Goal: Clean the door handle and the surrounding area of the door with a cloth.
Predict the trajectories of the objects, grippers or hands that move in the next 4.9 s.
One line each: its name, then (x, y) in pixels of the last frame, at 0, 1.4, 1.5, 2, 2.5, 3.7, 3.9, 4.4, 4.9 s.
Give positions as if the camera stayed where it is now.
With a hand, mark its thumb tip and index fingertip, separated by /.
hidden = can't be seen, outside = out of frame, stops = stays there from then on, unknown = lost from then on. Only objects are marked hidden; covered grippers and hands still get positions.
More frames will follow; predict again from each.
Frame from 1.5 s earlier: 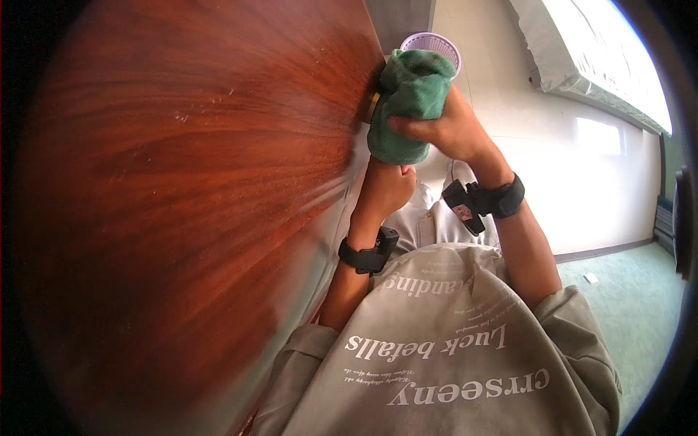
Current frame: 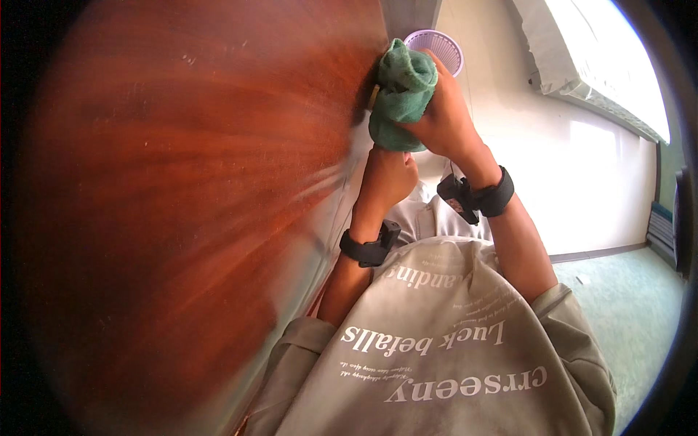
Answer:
green cloth: (401, 95) (399, 110) (406, 97) (403, 89) (401, 91) (395, 78) (390, 79) (346, 84) (311, 100)
red-brown wooden door with lever handle: (196, 196) (192, 197) (194, 195) (191, 199) (192, 194) (184, 184) (184, 181) (182, 221) (210, 250)
left hand: (407, 158)/(406, 153) (410, 161)/(414, 143) (405, 165)/(410, 143) (398, 162)/(404, 149) (403, 164)/(404, 156) (395, 163)/(399, 152) (392, 164)/(396, 151) (378, 165)/(365, 165) (345, 175)/(341, 180)
right hand: (390, 103)/(391, 70) (378, 108)/(387, 77) (385, 98)/(389, 72) (377, 88)/(384, 63) (375, 87)/(385, 58) (369, 97)/(371, 61) (367, 93)/(365, 59) (333, 102)/(313, 76) (313, 122)/(286, 94)

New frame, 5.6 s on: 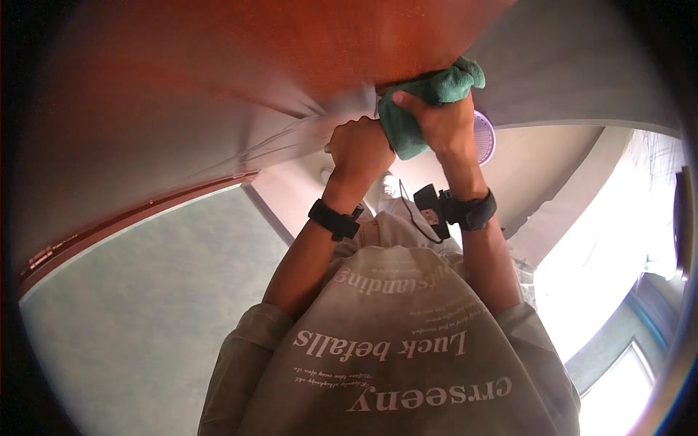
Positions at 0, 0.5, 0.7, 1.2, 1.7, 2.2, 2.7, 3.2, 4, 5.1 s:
green cloth: (425, 98) (434, 95) (426, 92) (426, 92) (425, 88) (426, 88) (434, 93) (440, 97) (454, 103) (435, 127)
red-brown wooden door with lever handle: (251, 85) (271, 83) (275, 82) (274, 86) (273, 88) (274, 88) (269, 91) (272, 90) (258, 63) (194, 22)
left hand: (382, 140)/(375, 141) (393, 137)/(387, 138) (396, 140)/(382, 140) (397, 143)/(386, 141) (394, 140)/(387, 138) (393, 139)/(387, 135) (396, 138)/(393, 136) (395, 137)/(394, 132) (399, 135)/(393, 133) (365, 135)/(361, 143)
right hand: (391, 98)/(422, 66) (409, 90)/(431, 69) (393, 95)/(426, 70) (403, 94)/(427, 67) (395, 92)/(421, 74) (395, 93)/(416, 74) (409, 84)/(437, 65) (430, 80)/(453, 62) (447, 85)/(458, 75) (432, 117)/(428, 109)

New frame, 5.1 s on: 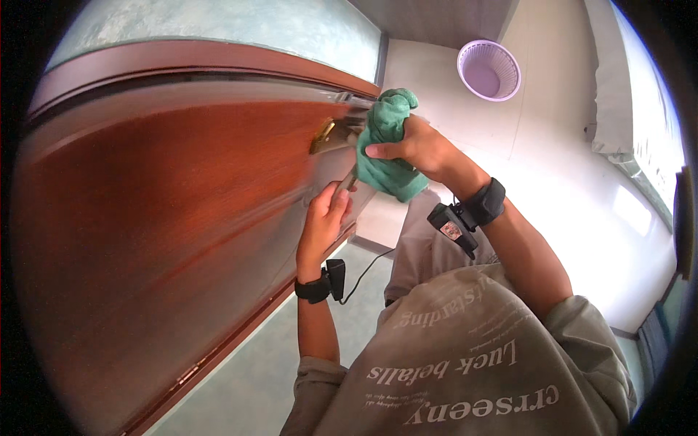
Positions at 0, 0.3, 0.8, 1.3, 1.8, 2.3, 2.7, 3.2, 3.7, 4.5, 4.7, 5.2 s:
green cloth: (387, 144) (404, 111) (424, 116) (404, 114) (415, 187) (381, 171) (410, 139) (387, 169) (385, 177) (318, 267) (336, 265) (334, 257)
red-brown wooden door with lever handle: (180, 223) (204, 166) (225, 164) (231, 171) (222, 203) (222, 203) (222, 207) (213, 210) (209, 227) stops
left hand: (346, 191)/(354, 194) (387, 164)/(381, 165) (388, 154)/(384, 160) (397, 164)/(391, 159) (371, 195)/(377, 199) (346, 204)/(328, 190) (408, 151)/(382, 147) (370, 165)/(374, 168) (354, 171)/(376, 161) (305, 278)/(314, 257) (304, 277)/(316, 261) (300, 258)/(306, 259)
right hand: (370, 144)/(371, 129) (384, 125)/(407, 109) (387, 103)/(393, 107) (399, 103)/(397, 86) (462, 137)/(451, 121) (423, 144)/(435, 120) (418, 126)/(436, 109) (387, 183)/(401, 129) (406, 190)/(415, 180) (314, 324)/(306, 313) (327, 284)/(325, 274) (358, 227)/(358, 221)

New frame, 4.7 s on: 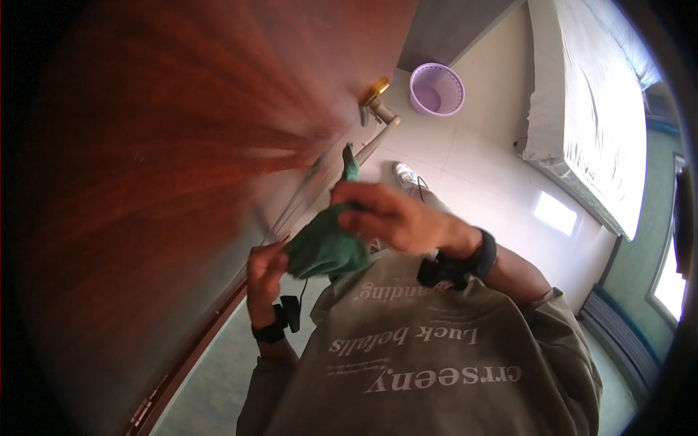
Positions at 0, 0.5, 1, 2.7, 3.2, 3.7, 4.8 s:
green cloth: (327, 238) (327, 227) (387, 132) (372, 160) (370, 168) stops
left hand: (279, 265)/(286, 250) (281, 236)/(281, 241) (365, 148)/(361, 143) (360, 161)/(361, 162) (359, 166)/(355, 164) (363, 165)/(357, 166) (365, 167)/(361, 164)
right hand: (342, 240)/(333, 233) (365, 183)/(363, 178) (399, 102)/(404, 103) (383, 142)/(390, 134) (370, 149)/(388, 135) (369, 153)/(388, 128) (380, 144)/(387, 126)

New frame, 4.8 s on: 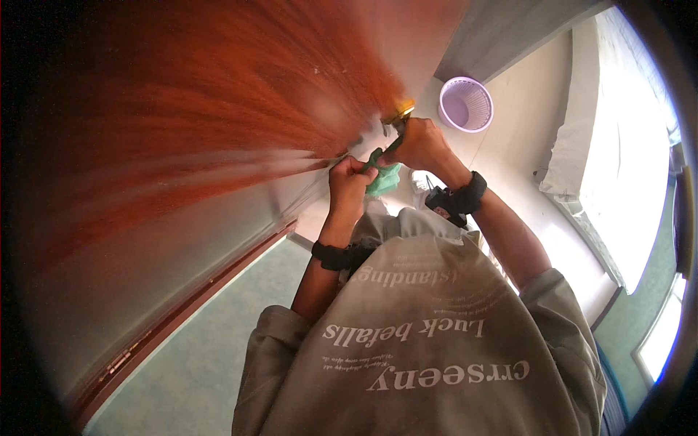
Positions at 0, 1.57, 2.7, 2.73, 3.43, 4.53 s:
green cloth: (382, 172) (379, 166) (377, 163) (377, 165) (376, 157) (405, 198)
red-brown wooden door with lever handle: (207, 147) (200, 151) (209, 153) (210, 152) (224, 134) (236, 114)
left hand: (373, 170)/(370, 166) (369, 162)/(365, 160) (370, 165)/(367, 161) (369, 165)/(367, 160) (363, 170)/(367, 170) (368, 162)/(372, 149)
right hand: (392, 150)/(402, 133) (388, 155)/(403, 145) (385, 157)/(405, 138) (386, 156)/(405, 138) (364, 154)/(367, 164) (401, 205)/(404, 194)

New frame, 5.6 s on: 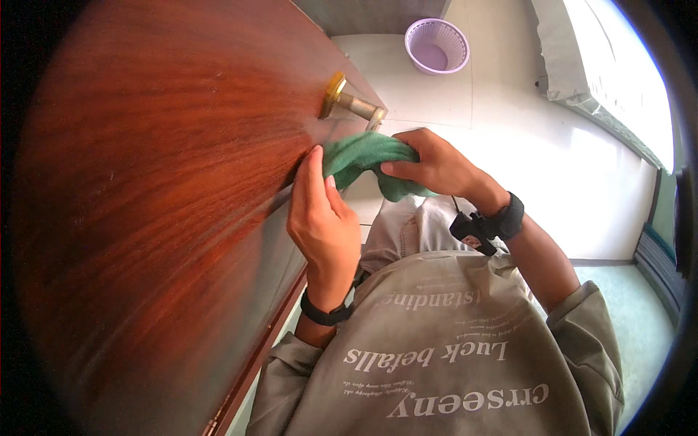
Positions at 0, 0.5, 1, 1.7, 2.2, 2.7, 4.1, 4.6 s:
green cloth: (371, 160) (369, 154) (395, 154) (376, 181) (375, 174) (374, 180) (372, 183) (376, 168)
red-brown wooden door with lever handle: (180, 202) (183, 206) (182, 211) (167, 209) (164, 224) (164, 235) (162, 233) (166, 228)
left hand: (326, 178)/(319, 153) (362, 168)/(352, 147) (388, 130)/(369, 130) (360, 162)/(360, 158) (364, 155)/(360, 159) (359, 159)/(362, 160) (353, 174)/(350, 164) (366, 148)/(361, 139)
right hand: (383, 177)/(390, 167) (353, 152)/(374, 145) (400, 125)/(381, 129) (368, 120)/(380, 139) (366, 125)/(376, 142) (365, 127)/(374, 143) stops

